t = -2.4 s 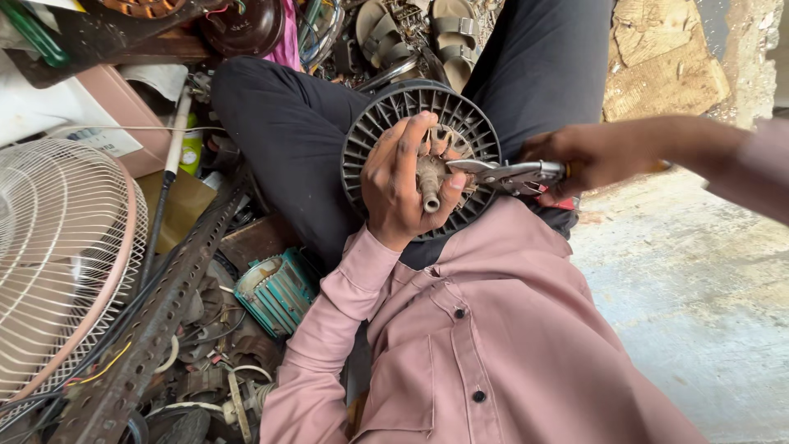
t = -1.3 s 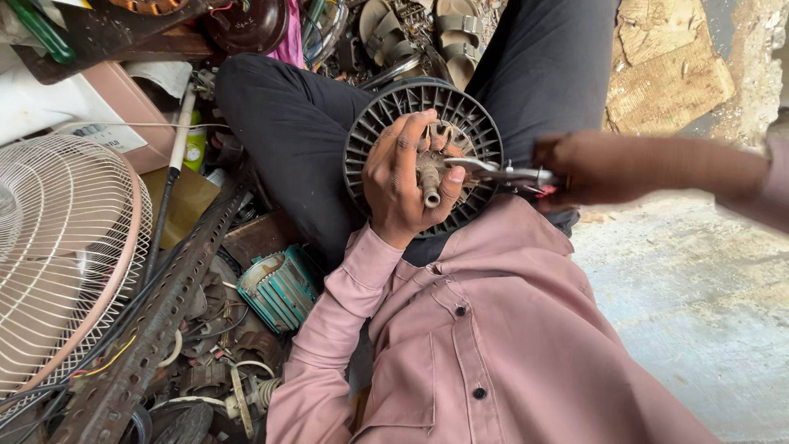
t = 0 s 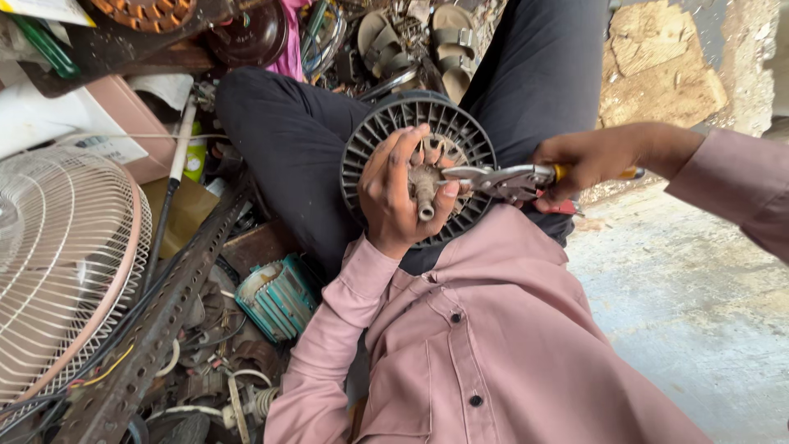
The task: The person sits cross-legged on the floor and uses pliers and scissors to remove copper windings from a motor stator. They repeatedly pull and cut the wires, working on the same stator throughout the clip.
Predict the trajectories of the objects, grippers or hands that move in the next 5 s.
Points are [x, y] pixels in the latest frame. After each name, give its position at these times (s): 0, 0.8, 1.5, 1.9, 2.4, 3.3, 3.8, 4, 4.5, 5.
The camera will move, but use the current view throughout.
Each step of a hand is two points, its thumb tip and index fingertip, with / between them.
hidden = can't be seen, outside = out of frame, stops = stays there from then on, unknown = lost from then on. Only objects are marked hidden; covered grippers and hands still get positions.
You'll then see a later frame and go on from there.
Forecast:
right hand: [544, 213]/[542, 210] [538, 217]/[544, 203] [516, 218]/[513, 203] [537, 205]/[536, 192] [521, 210]/[503, 189] [527, 201]/[543, 198] [527, 196]/[528, 188] [534, 199]/[548, 194] [533, 204]/[550, 197] [532, 204]/[532, 193]

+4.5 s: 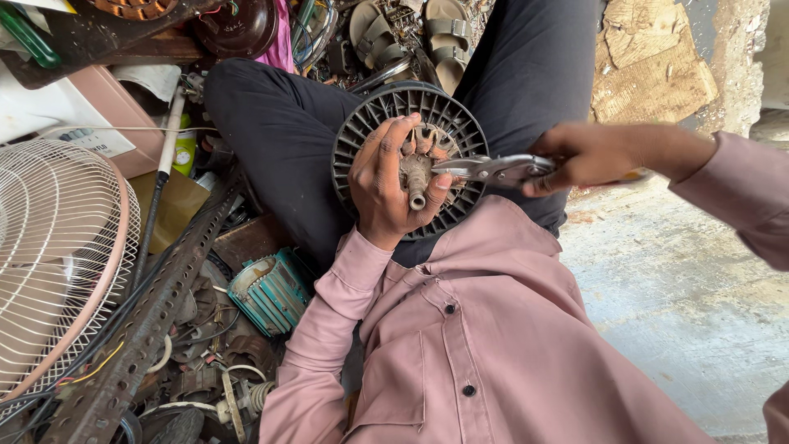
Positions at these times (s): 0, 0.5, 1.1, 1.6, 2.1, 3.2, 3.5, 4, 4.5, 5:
metal snips with red and yellow handles: [518, 170] [511, 172] [493, 200] [556, 188] outside hidden hidden hidden outside outside
motor stator with copper windings: [418, 163] [416, 165] [412, 183] [420, 176] [424, 167] [426, 170] [425, 160] [425, 163] stops
left hand: [448, 170]/[410, 113] [449, 172]/[411, 116] [467, 221]/[420, 158] [453, 214]/[431, 151] [465, 194]/[440, 139] [457, 181]/[439, 129] [453, 172]/[436, 124] [450, 168]/[431, 123] [456, 179]/[436, 128] [458, 181]/[437, 132]
right hand: [525, 197]/[543, 190] [524, 197]/[525, 186] [530, 229]/[517, 183] [573, 228]/[563, 194] [568, 17]/[579, 1] outside outside outside outside outside

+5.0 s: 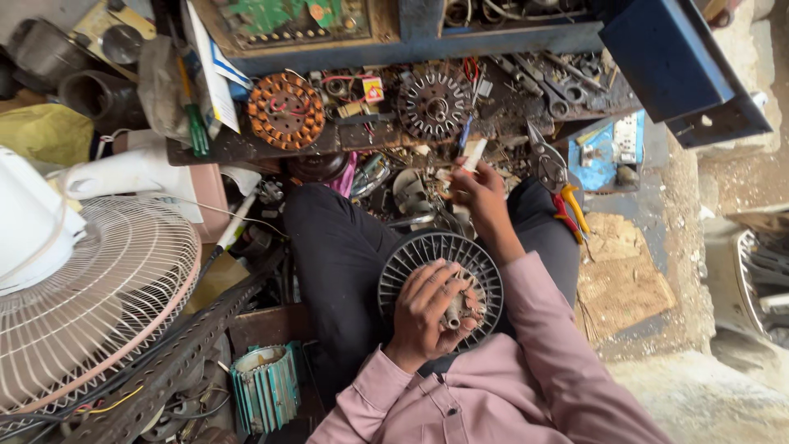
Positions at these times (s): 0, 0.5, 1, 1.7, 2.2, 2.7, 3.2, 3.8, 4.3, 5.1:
metal snips with red and yellow handles: [557, 183] [557, 183] [562, 156] [562, 177] [555, 149] [562, 162] [548, 158] [535, 191] stops
orange-handled scissors: [461, 173] [534, 202] hidden hidden hidden hidden hidden [584, 205] [531, 352] [512, 335]
motor stator with copper windings: [449, 302] [443, 300] [438, 289] [442, 298] [447, 307] stops
left hand: [478, 320]/[463, 280] [450, 312]/[457, 270] [453, 284]/[443, 269] [452, 299]/[454, 279] [455, 311]/[458, 281] [455, 313]/[458, 283] [455, 311]/[457, 284] [456, 316]/[457, 283] stops
right hand: [459, 173]/[459, 162] [530, 202]/[531, 182] [571, 137]/[580, 142] [539, 177]/[577, 157] [538, 147]/[565, 142] [565, 178]/[582, 156] [532, 187]/[552, 177] [590, 228]/[581, 192] [563, 381]/[521, 352] [543, 343]/[500, 335]

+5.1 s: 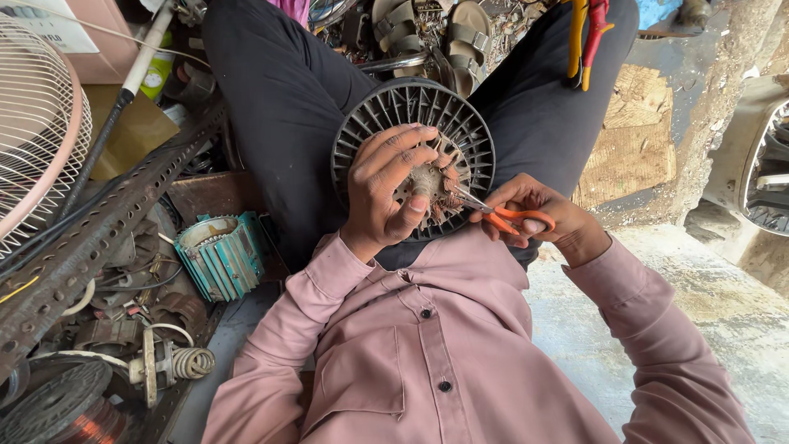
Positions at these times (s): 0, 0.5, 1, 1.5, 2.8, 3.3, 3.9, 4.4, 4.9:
metal snips with red and yellow handles: [589, 15] [589, 15] [589, 15] [589, 15] hidden [588, 24] [592, 24] [617, 167] [531, 259]
orange-handled scissors: [496, 215] [490, 210] [487, 209] [507, 200] [469, 153] stops
left hand: [422, 198]/[431, 152] [423, 199]/[433, 152] [421, 200]/[431, 154] [423, 201]/[434, 152] [451, 240]/[424, 155] [444, 225]/[433, 158] [422, 213]/[428, 156] [474, 221]/[479, 135] [466, 222]/[448, 108]
right hand: [531, 226]/[482, 212] [529, 224]/[475, 214] [526, 223]/[475, 211] [545, 215]/[489, 206] unknown

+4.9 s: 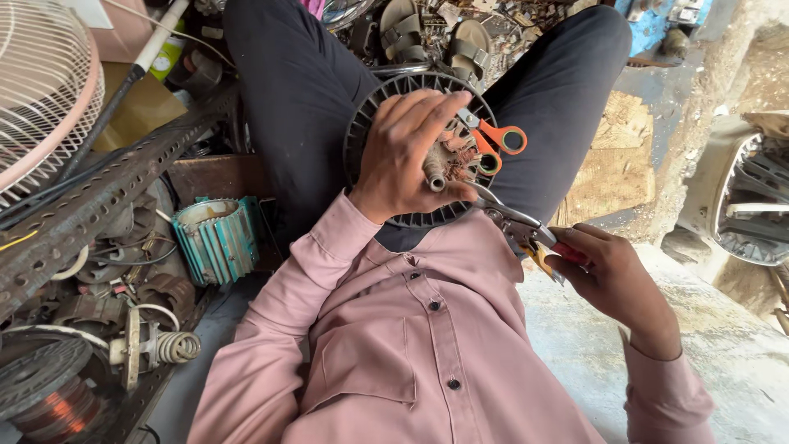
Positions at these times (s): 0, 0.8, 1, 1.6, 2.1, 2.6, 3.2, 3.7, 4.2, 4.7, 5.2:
metal snips with red and yellow handles: [533, 237] [509, 217] [514, 216] [517, 234] [507, 211] [526, 214] [526, 223] [531, 231] [530, 217] [530, 218] [562, 228]
left hand: [474, 198]/[462, 92] [456, 177]/[459, 83] [465, 184]/[463, 93] [468, 164]/[465, 106] [468, 154]/[466, 110] [468, 179]/[476, 126] [466, 171]/[471, 122] [470, 173]/[470, 122] [471, 174]/[471, 123] [466, 174]/[466, 129] [450, 172]/[450, 127]
right hand: [549, 262]/[549, 242] [533, 238]/[539, 221] [529, 235]/[535, 228] [550, 252]/[551, 231] [547, 224]/[547, 209] [540, 237]/[524, 212] [556, 256]/[546, 221] [566, 267]/[558, 228] [560, 244]/[561, 214] [551, 256]/[540, 218] [571, 278]/[556, 238]

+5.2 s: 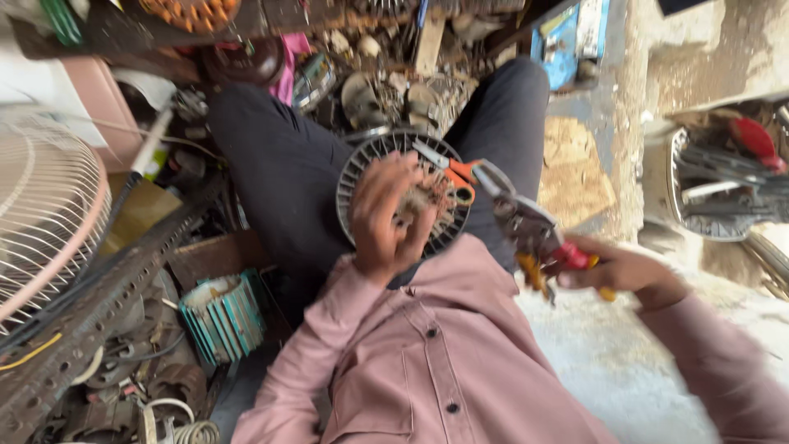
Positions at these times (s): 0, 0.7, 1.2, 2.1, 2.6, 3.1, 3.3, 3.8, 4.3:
metal snips with red and yellow handles: [538, 237] [460, 288] [463, 294] [459, 288] [460, 264] [531, 237] [543, 236] [539, 230] [543, 236]
left hand: [429, 205]/[421, 170] [431, 250]/[472, 263] [442, 268]/[469, 253] [437, 269]/[464, 253] [430, 229]/[459, 218] [497, 222]/[507, 207] [510, 225]/[517, 215] [475, 257]/[477, 229] [454, 227]/[449, 148]
right hand: [561, 283]/[538, 251] [518, 284]/[517, 276] [476, 285]/[483, 273] [471, 280]/[476, 268] [476, 283]/[490, 251] [546, 264]/[547, 250] [564, 261]/[570, 249] [564, 252]/[567, 236] [563, 257]/[567, 242]

